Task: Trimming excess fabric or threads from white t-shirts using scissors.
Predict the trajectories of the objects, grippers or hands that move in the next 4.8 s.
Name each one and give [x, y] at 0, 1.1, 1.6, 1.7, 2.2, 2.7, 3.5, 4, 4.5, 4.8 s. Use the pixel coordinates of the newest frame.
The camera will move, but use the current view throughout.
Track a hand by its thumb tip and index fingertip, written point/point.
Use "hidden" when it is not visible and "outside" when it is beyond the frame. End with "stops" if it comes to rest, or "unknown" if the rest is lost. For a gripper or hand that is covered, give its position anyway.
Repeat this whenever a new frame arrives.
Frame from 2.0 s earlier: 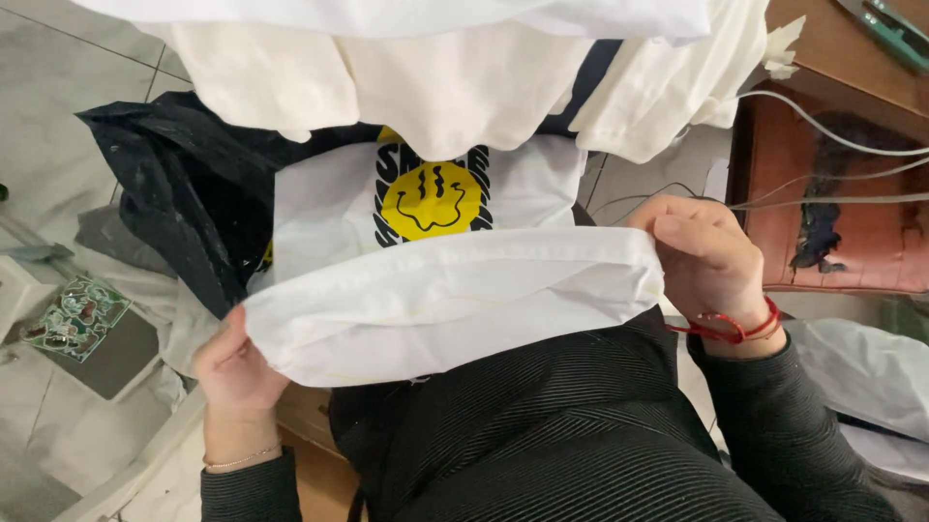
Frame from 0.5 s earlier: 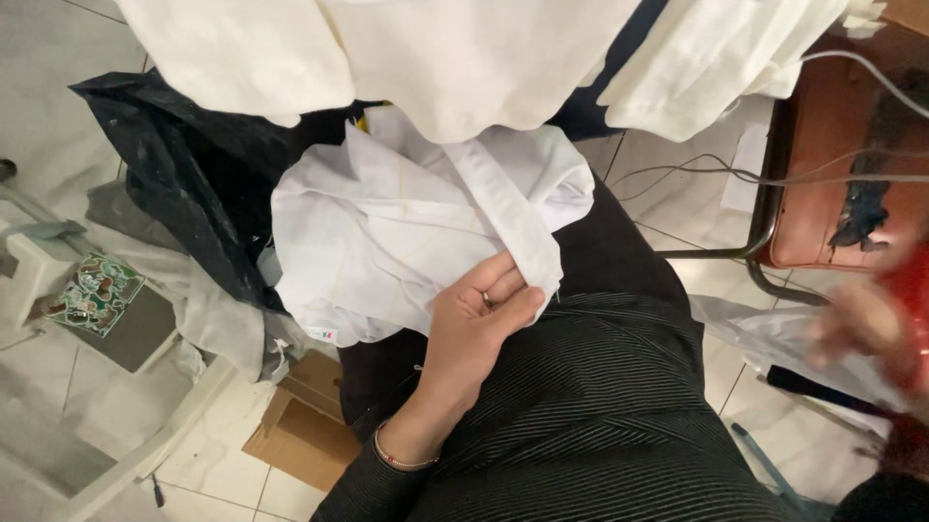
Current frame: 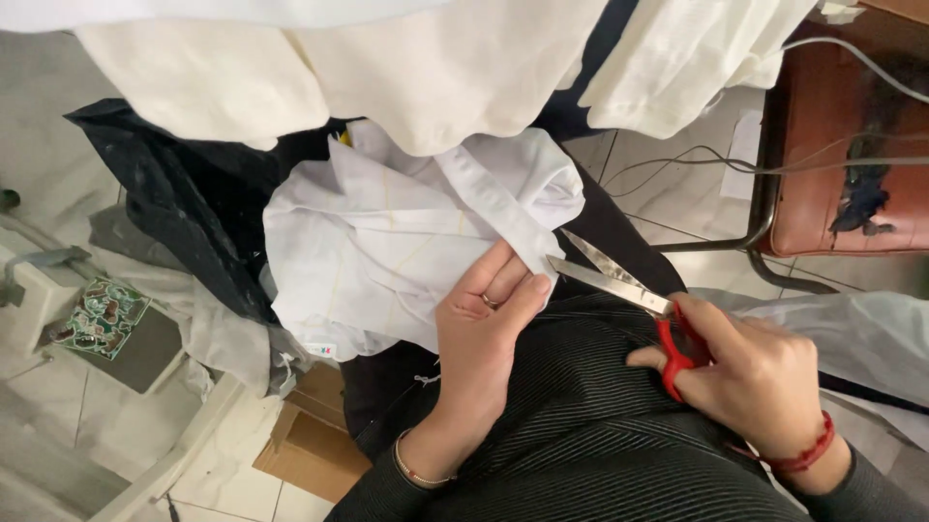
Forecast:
red-handled scissors: [647, 304] [637, 308] [625, 301] [625, 297] [626, 292] [610, 285] [607, 278] [618, 281] [610, 278] [597, 274]
left hand: [546, 290]/[525, 227] [566, 278]/[545, 224] [565, 282]/[535, 218] [566, 282]/[540, 218] [555, 268]/[526, 213] [555, 273]/[512, 209] [540, 258]/[510, 203] [523, 256]/[498, 205] [534, 266]/[506, 211] [546, 270]/[516, 215]
right hand: [638, 352]/[684, 305] [621, 382]/[658, 313] [610, 368]/[654, 302] [608, 367]/[655, 299] [616, 355]/[652, 312] [595, 354]/[647, 290] [593, 346]/[635, 286] [609, 343]/[650, 281] [605, 338]/[645, 278] [592, 329]/[633, 269]

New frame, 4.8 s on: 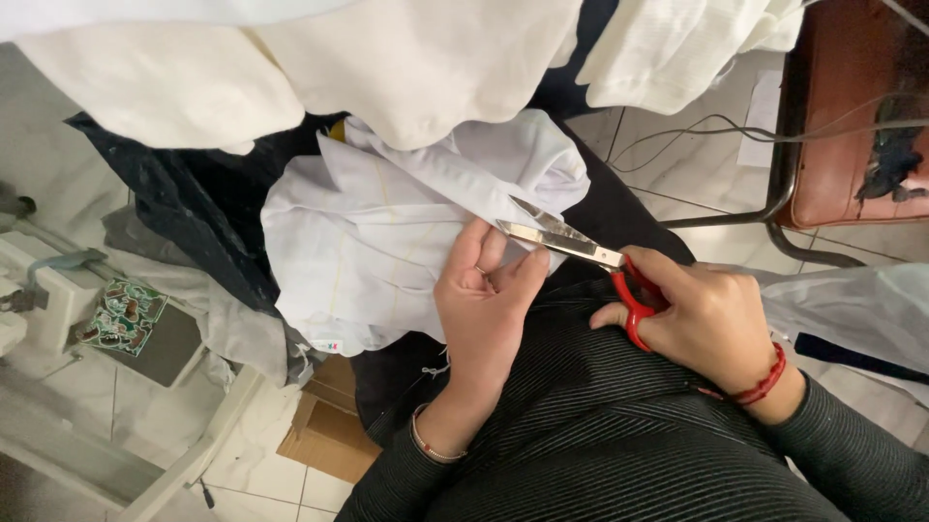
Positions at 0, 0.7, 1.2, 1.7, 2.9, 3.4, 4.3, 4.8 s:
red-handled scissors: [601, 258] [587, 255] [579, 247] [557, 238] [551, 252] [545, 241] [538, 250] [530, 247]
left hand: [545, 259]/[511, 203] [514, 252]/[479, 200] [487, 239]/[450, 189] [486, 248]/[440, 194] [475, 250]/[407, 191] [481, 249]/[414, 191] [464, 251]/[389, 189] [470, 252]/[396, 190]
right hand: [597, 316]/[638, 252] [583, 317]/[624, 253] [581, 300]/[609, 251] [564, 296]/[590, 246] [545, 319]/[584, 253] [542, 310]/[575, 249] [536, 323]/[567, 256] [527, 323]/[558, 257]

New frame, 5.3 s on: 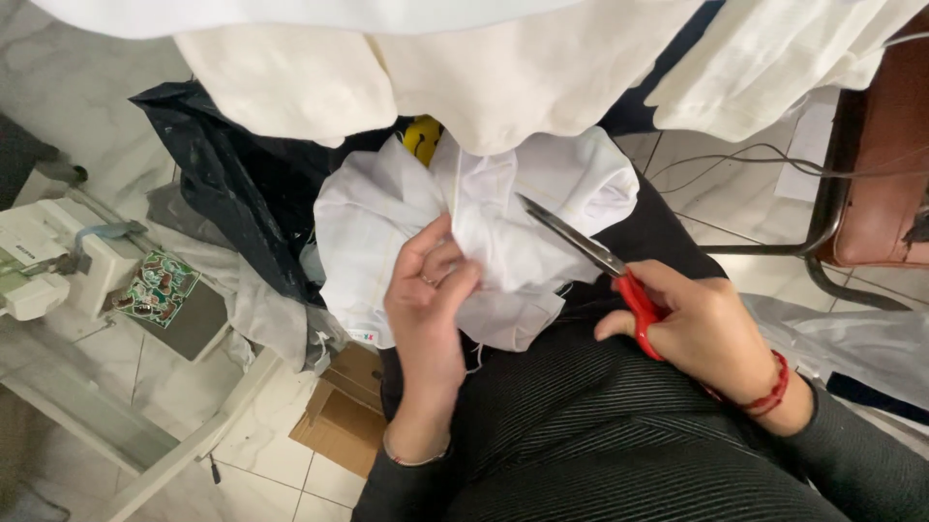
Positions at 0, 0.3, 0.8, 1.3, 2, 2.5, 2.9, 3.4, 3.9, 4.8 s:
white t-shirt with yellow smiley print: [467, 236] [474, 240] [462, 245] [461, 250] [444, 260] [443, 252] [442, 252] [440, 252] [441, 255] [431, 257]
red-handled scissors: [607, 264] [571, 266] [614, 272] [715, 208] [627, 280] [635, 287] [640, 300] [622, 280] [616, 273] [577, 250]
left hand: [474, 265]/[442, 218] [395, 214]/[391, 223] [360, 147]/[367, 139] [278, 273]/[314, 233] [400, 244]/[436, 261] [499, 292]/[485, 254] [509, 298]/[503, 251] [531, 304]/[523, 250] [510, 288]/[497, 236] [480, 272]/[464, 222]
right hand: [600, 329]/[621, 282] [539, 328]/[577, 280] [591, 301]/[618, 280] [683, 250]/[720, 227] [611, 341]/[638, 286] [628, 351]/[656, 298] [641, 367]/[667, 304] [618, 326]/[654, 279] [617, 320]/[641, 274] [572, 314]/[612, 243]

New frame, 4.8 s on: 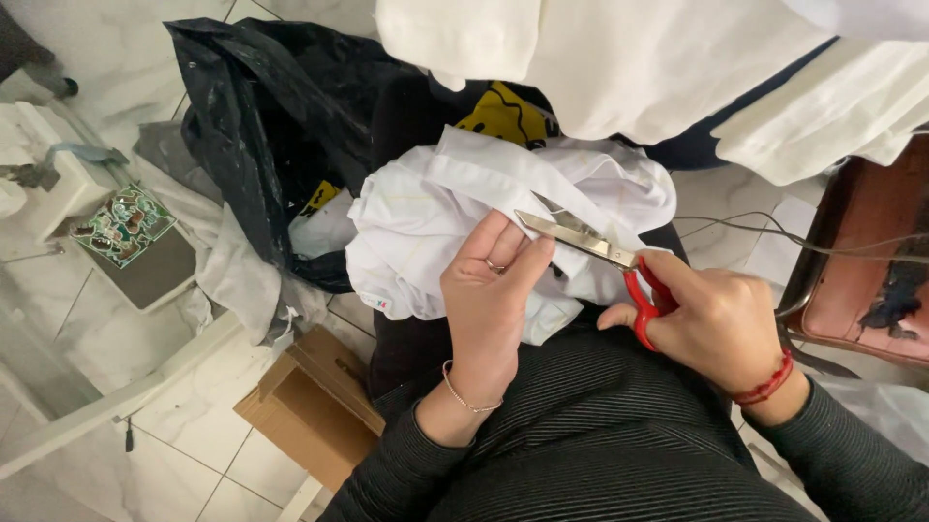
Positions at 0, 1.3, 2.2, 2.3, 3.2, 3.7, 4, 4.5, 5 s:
white t-shirt with yellow smiley print: [501, 225] [505, 226] [507, 225] [507, 227] [518, 265] [528, 254] [525, 259] [637, 273] [535, 253]
red-handled scissors: [618, 258] [588, 230] [591, 228] [588, 225] [741, 266] [702, 261] [703, 269] [788, 259] [756, 245]
left hand: [548, 248]/[539, 199] [513, 228]/[464, 165] [530, 230]/[490, 175] [534, 229]/[503, 188] [515, 400]/[543, 388] [460, 380]/[430, 367] [411, 318]/[361, 332] [581, 227]/[584, 203] [420, 229]/[442, 186]
right hand: [600, 317]/[652, 258] [568, 302]/[627, 242] [572, 295]/[629, 234] [569, 292]/[629, 234] [676, 306]/[721, 285] [663, 292]/[704, 275] [667, 308]/[705, 277] [722, 292]/[771, 274] [705, 275]/[750, 257]

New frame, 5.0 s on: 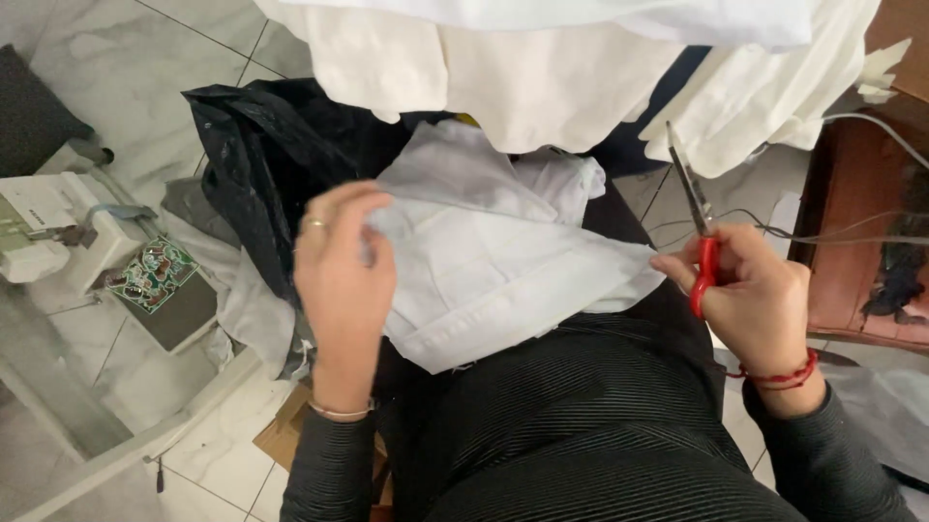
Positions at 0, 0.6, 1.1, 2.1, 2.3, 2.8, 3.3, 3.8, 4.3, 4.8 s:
white t-shirt with yellow smiley print: [486, 254] [505, 253] [475, 266] [476, 254] [480, 245] [483, 247] [474, 260] [467, 254] [465, 248] [484, 255]
red-handled scissors: [701, 229] [671, 220] [652, 221] [566, 276] [591, 254] [640, 243] [665, 230] [649, 253] [641, 283] [660, 261]
left hand: [377, 240]/[388, 200] [531, 208]/[522, 207] [416, 228]/[412, 214] [526, 307]/[508, 289] [537, 304]/[517, 281] [549, 294]/[543, 294] [467, 289]/[465, 323] [544, 301]/[510, 218] [564, 263]/[535, 197] [569, 331]/[596, 354]
right hand: [658, 262]/[697, 241] [636, 254]/[670, 240] [612, 265]/[644, 250] [528, 333]/[554, 306] [552, 315]/[580, 295] [582, 299]/[612, 287] [599, 314]/[634, 288] [594, 298]/[621, 274] [616, 338]/[645, 291] [606, 298]/[634, 278]

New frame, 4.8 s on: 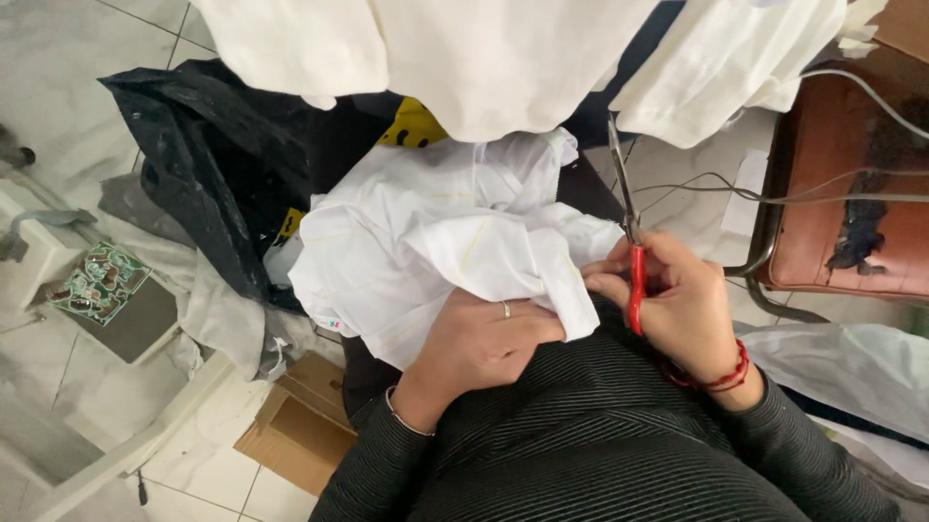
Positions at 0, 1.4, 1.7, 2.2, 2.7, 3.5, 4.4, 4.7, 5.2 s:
white t-shirt with yellow smiley print: [447, 244] [439, 239] [442, 243] [432, 241] [433, 235] [436, 233] stops
red-handled scissors: [633, 235] [658, 236] [669, 200] [631, 232] [626, 265] [628, 254] [625, 244] [616, 242] [617, 232]
left hand: [541, 320]/[570, 343] [553, 287]/[540, 289] [559, 318]/[554, 314] [549, 264]/[517, 191] [563, 240]/[529, 176] [565, 227]/[517, 156] [556, 201]/[520, 151] [563, 210]/[517, 149] [570, 217]/[521, 156]
right hand: [580, 279]/[608, 254] [574, 274]/[614, 256] [589, 246]/[632, 235] [592, 276]/[617, 255] [596, 317]/[648, 275] [598, 303]/[650, 261] [595, 297]/[643, 264] [584, 299]/[637, 259] [579, 289]/[634, 246]

